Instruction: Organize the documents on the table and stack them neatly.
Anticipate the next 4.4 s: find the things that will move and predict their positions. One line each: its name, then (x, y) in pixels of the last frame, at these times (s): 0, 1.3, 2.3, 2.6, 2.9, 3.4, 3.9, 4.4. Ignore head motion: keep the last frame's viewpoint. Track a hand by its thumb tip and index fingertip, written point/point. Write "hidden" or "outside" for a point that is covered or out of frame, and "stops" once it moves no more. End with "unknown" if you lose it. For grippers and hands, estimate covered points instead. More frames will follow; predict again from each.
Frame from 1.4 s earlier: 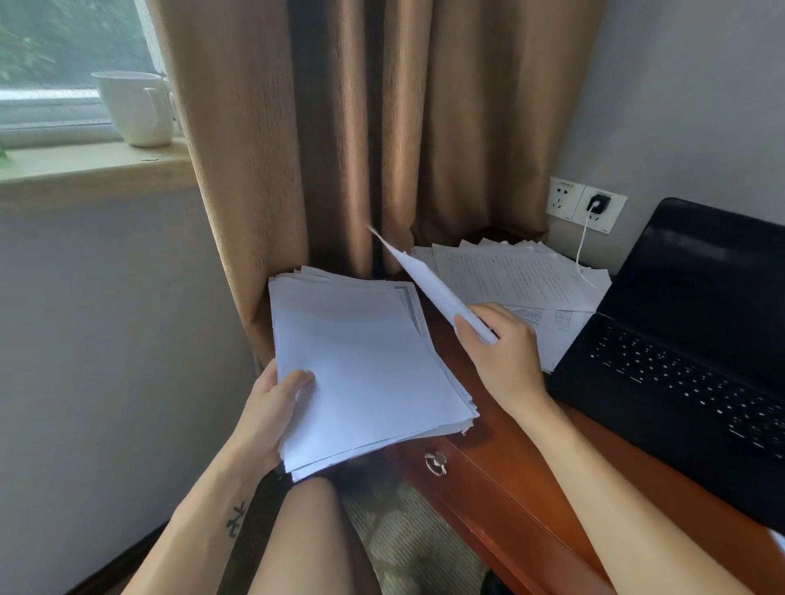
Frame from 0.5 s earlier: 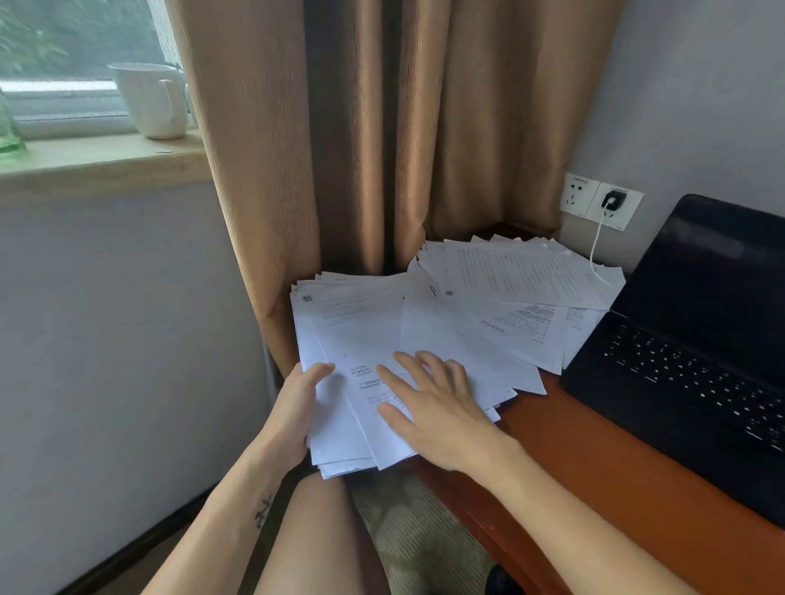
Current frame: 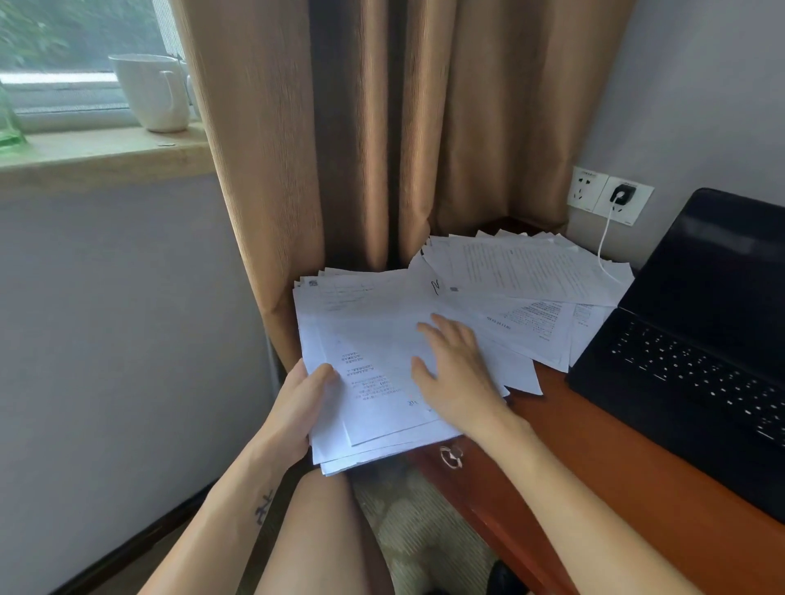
thick stack of white papers: (350, 399) (331, 380) (335, 393) (331, 389) (356, 392) (370, 382) (379, 374) (384, 367)
sheets with hand and foot drawing: (399, 356) (399, 386) (394, 375) (403, 389) (379, 366) (376, 364) (377, 356) (378, 350)
left hand: (330, 377)/(346, 360) (310, 330)/(343, 351) (327, 363)/(340, 359) (324, 368)/(340, 360) (342, 372)/(351, 359) (350, 354)/(350, 346) (341, 367)/(345, 351) (339, 359)/(341, 349)
right hand: (411, 355)/(423, 318) (437, 435)/(412, 410) (403, 467)/(385, 403) (479, 458)/(417, 425) (449, 434)/(390, 394) (434, 407)/(424, 365) (442, 359)/(425, 361) (435, 291)/(457, 288)

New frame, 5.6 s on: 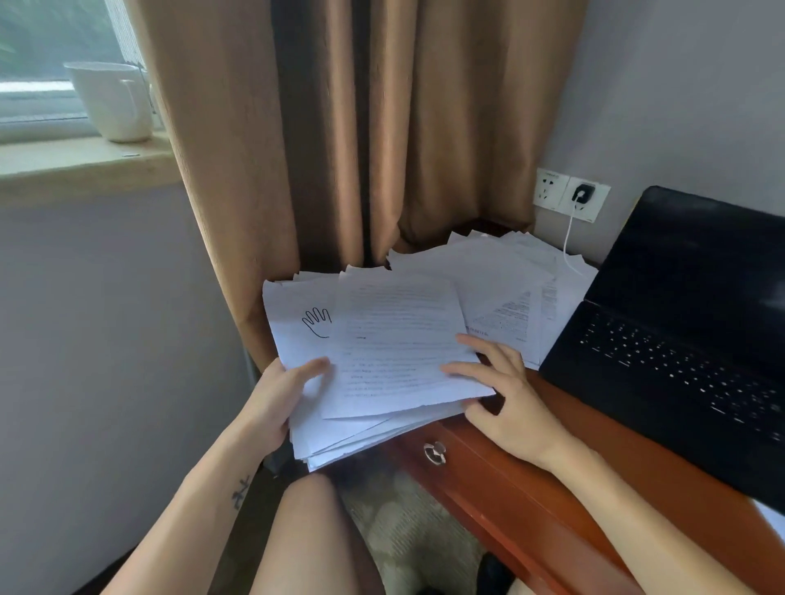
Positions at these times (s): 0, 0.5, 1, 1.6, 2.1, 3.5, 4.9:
thick stack of white papers: (337, 393) (334, 386) (363, 371) (353, 372) (348, 377) (334, 397) (352, 379)
printed text sheet: (395, 343) (399, 343) (359, 358) (348, 364) (343, 374) (290, 376) hidden
blank white sheets: (478, 276) (478, 276) (478, 276) (464, 278) (394, 291) (388, 328) (346, 379)
left hand: (326, 361)/(328, 352) (320, 363)/(323, 356) (321, 378)/(320, 363) (306, 376)/(305, 364) (287, 344)/(305, 353) (306, 356)/(313, 356) (301, 378)/(301, 358)
right hand: (464, 402)/(440, 375) (465, 344)/(455, 321) (438, 322)/(438, 305) (443, 312)/(446, 310) (421, 335)/(417, 331) (462, 330)/(450, 316) (450, 309)/(443, 295)

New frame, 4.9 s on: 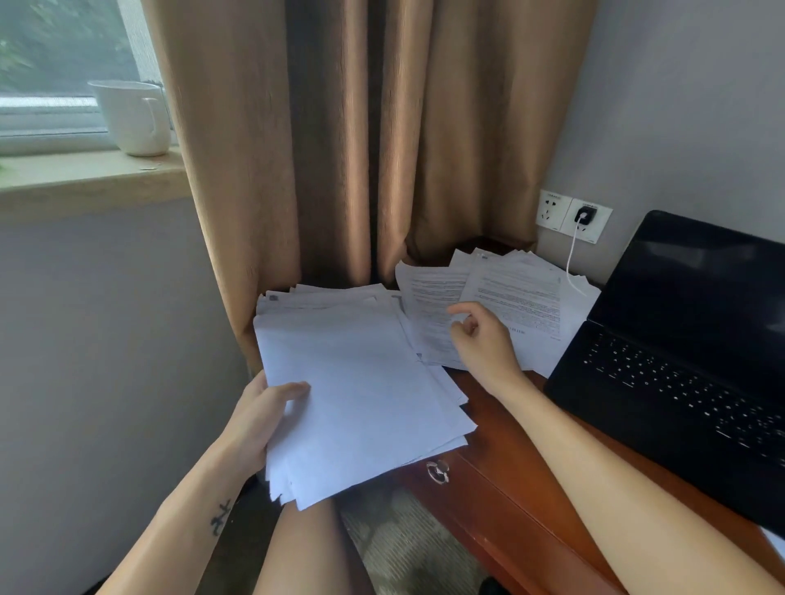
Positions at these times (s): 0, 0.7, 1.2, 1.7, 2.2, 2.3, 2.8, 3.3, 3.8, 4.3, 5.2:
thick stack of white papers: (356, 393) (344, 395) (371, 411) (356, 412) (377, 396) (373, 390) (392, 322) (466, 253) (457, 267) (451, 280) (452, 276)
blank white sheets: (356, 393) (344, 398) (371, 422) (349, 437) hidden hidden hidden hidden hidden hidden hidden
densely printed sheets: (432, 307) (433, 298) (396, 322) (405, 358) (384, 371) (369, 371) (385, 315) (457, 264) (450, 284) (446, 293) (447, 287)
left hand: (305, 391)/(306, 371) (292, 392)/(292, 368) (335, 370)/(337, 362) (345, 379)/(336, 367) (346, 366)/(342, 355) (350, 380)/(344, 362) (365, 343)/(338, 303) (410, 285)/(394, 248) (414, 257)/(387, 239) (411, 259)/(395, 251) (420, 269)/(395, 254)
right hand: (455, 326)/(448, 311) (463, 328)/(452, 324) (420, 368)/(419, 379) (457, 351)/(473, 332) (446, 362)/(444, 355) (431, 369)/(438, 355) (439, 323)/(441, 303) (503, 299)/(525, 271) (507, 288)/(529, 262) (492, 296)/(526, 264) (489, 309)/(509, 278)

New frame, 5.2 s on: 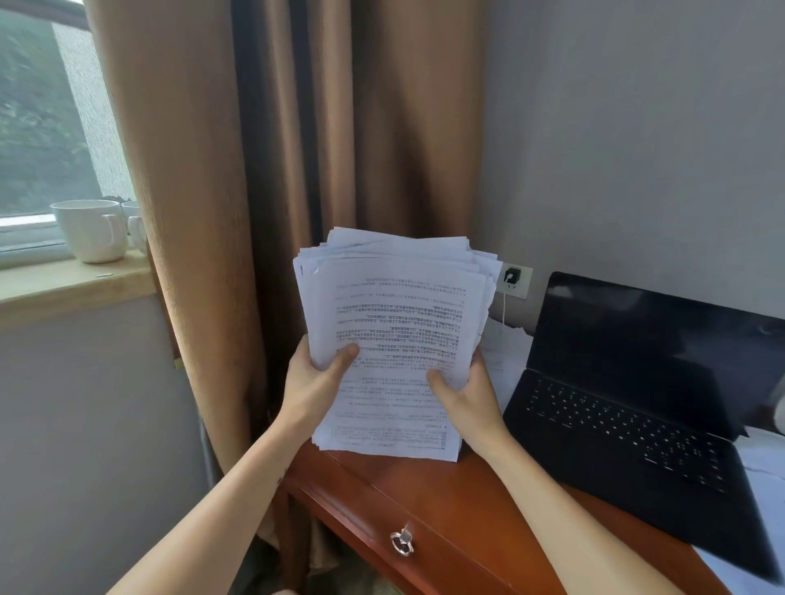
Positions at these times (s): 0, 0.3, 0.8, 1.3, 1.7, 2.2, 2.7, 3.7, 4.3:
thick stack of white papers: (392, 346) (380, 358) (357, 447) (337, 443) (337, 444) (338, 442) (327, 458) (326, 467) (322, 460)
densely printed sheets: (390, 356) (380, 364) (357, 444) (337, 439) (336, 440) (337, 438) (321, 458) hidden hidden
printed sheets with heading: (505, 353) (505, 353) (505, 353) (505, 353) (445, 351) (414, 334) (353, 384) (337, 436) (325, 437)
left hand: (362, 344)/(341, 331) (344, 350)/(335, 339) (316, 444)/(318, 447) (295, 462)/(288, 448) (295, 455)/(288, 448) (295, 455)/(289, 444) (296, 452)/(288, 443) (306, 451)/(293, 445) (308, 465)/(249, 415)
right hand: (429, 371)/(443, 342) (419, 367)/(428, 345) (385, 423)/(384, 404) (414, 389)/(426, 368) (419, 382)/(437, 368) (436, 360)/(441, 360) (366, 416)/(367, 425) (373, 451)/(390, 399) (411, 391)/(414, 372)

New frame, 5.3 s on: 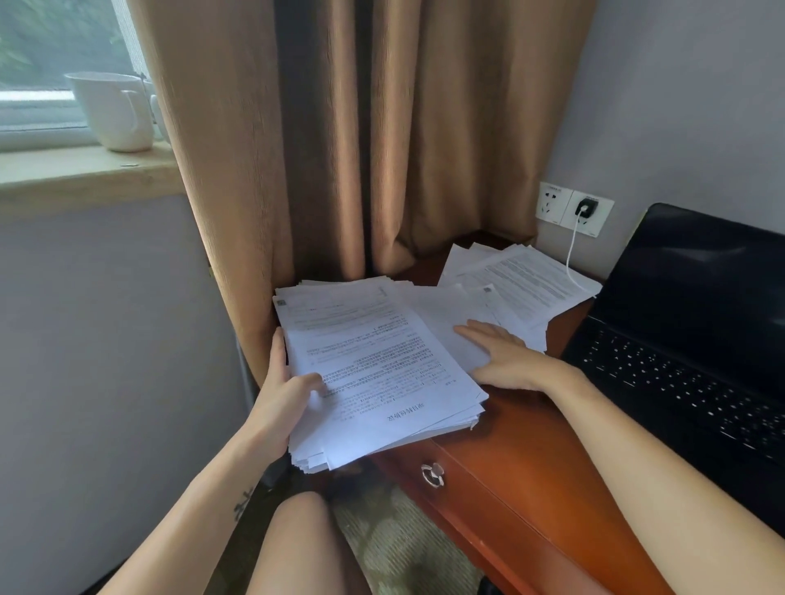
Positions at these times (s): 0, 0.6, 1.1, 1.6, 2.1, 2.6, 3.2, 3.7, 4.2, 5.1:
thick stack of white papers: (368, 380) (373, 377) (375, 375) (338, 390) (371, 380) (383, 366) (379, 361) (390, 363) (362, 379) (355, 373)
printed sheets with heading: (374, 368) (374, 368) (372, 370) (320, 374) hidden hidden hidden hidden hidden hidden
pair of blank white sheets: (448, 321) (446, 306) (446, 259) (413, 320) (378, 353) (383, 353) (380, 351) (388, 354) (341, 358) (339, 354)
printed forms with QR code: (521, 285) (521, 285) (521, 285) (521, 285) (521, 285) (521, 285) (524, 282) (474, 291) (443, 334) (443, 351)
left hand: (323, 389)/(294, 323) (322, 388)/(292, 318) (319, 385)/(305, 327) (315, 380)/(305, 333) (327, 376)/(305, 339) (332, 377)/(321, 327) (323, 376)/(317, 318) (337, 376)/(321, 318) (348, 373)/(321, 319) (343, 376)/(329, 332)
right hand: (463, 376)/(455, 325) (510, 323)/(503, 307) (494, 274)/(487, 281) (477, 297)/(462, 309) (437, 336)/(428, 323) (460, 324)/(461, 310) (478, 307)/(491, 302) (477, 303)/(478, 323) (479, 325)/(495, 333) (496, 349)/(481, 335)

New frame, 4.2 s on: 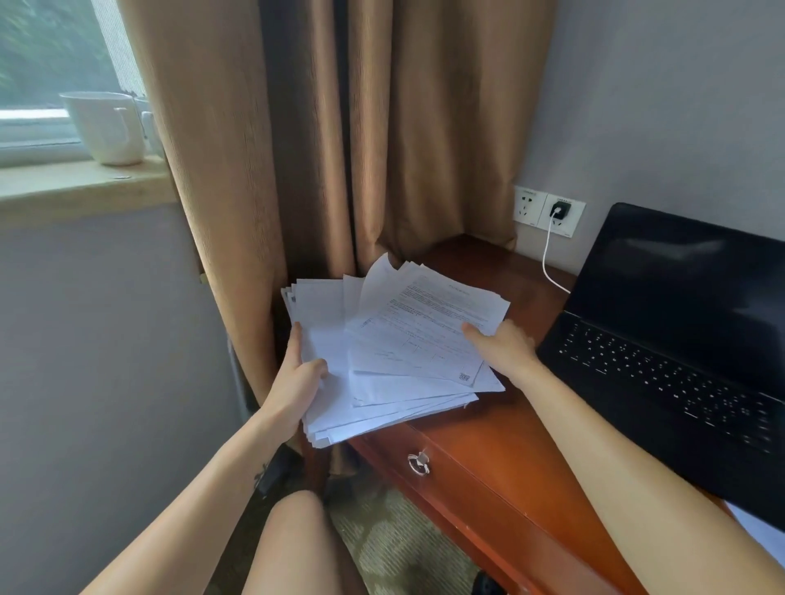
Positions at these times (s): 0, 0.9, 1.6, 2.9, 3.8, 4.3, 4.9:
thick stack of white papers: (350, 374) (343, 369) (371, 362) (449, 268) (443, 278) (442, 281) (435, 283)
printed forms with QR code: (423, 329) (421, 342) (350, 329) (508, 213) (522, 196) (540, 185) (488, 246)
left hand: (335, 369)/(309, 319) (331, 371)/(317, 332) (335, 371)/(341, 364) (402, 269)/(381, 256) (404, 250)/(392, 238) (412, 256)/(393, 245) (398, 252)/(388, 241)
right hand: (459, 321)/(477, 330) (477, 344)/(463, 331) (423, 336)/(418, 335) (499, 262)/(518, 240) (445, 168)/(445, 116) (432, 188)/(409, 144) (493, 232)/(549, 185)

